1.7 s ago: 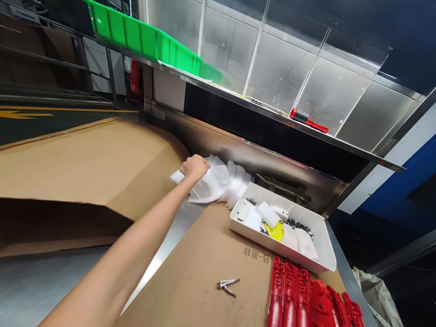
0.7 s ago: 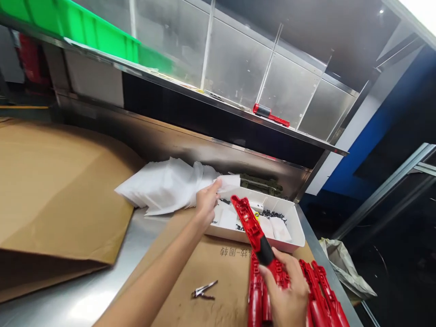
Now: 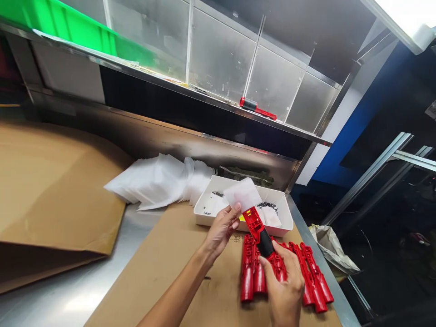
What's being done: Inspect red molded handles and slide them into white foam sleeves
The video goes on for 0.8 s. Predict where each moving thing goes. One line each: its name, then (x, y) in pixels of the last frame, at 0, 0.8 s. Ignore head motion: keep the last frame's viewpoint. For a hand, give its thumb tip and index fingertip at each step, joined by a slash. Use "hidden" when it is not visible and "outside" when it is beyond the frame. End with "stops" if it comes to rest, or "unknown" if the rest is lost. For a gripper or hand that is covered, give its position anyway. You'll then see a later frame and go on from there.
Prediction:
white foam sleeve: (243, 195) (236, 244)
red molded handle with black band: (263, 241) (264, 270)
left hand: (242, 202)/(242, 207) (237, 246)/(243, 238)
right hand: (265, 256)/(271, 246) (276, 290)/(284, 268)

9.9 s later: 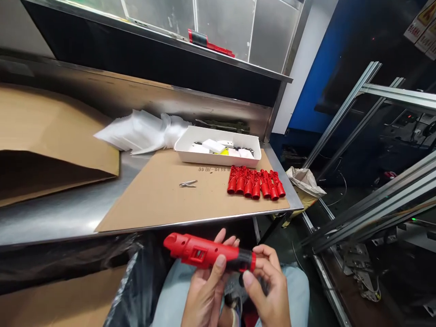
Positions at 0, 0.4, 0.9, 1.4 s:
red molded handle with black band: (210, 253) (232, 239) (230, 240) (219, 240)
left hand: (222, 251)/(221, 234) (249, 237)/(247, 229) (253, 238)/(251, 232) unknown
right hand: (246, 275)/(243, 270) (265, 248)/(256, 245) (265, 245)/(256, 237) (264, 246)/(253, 239)

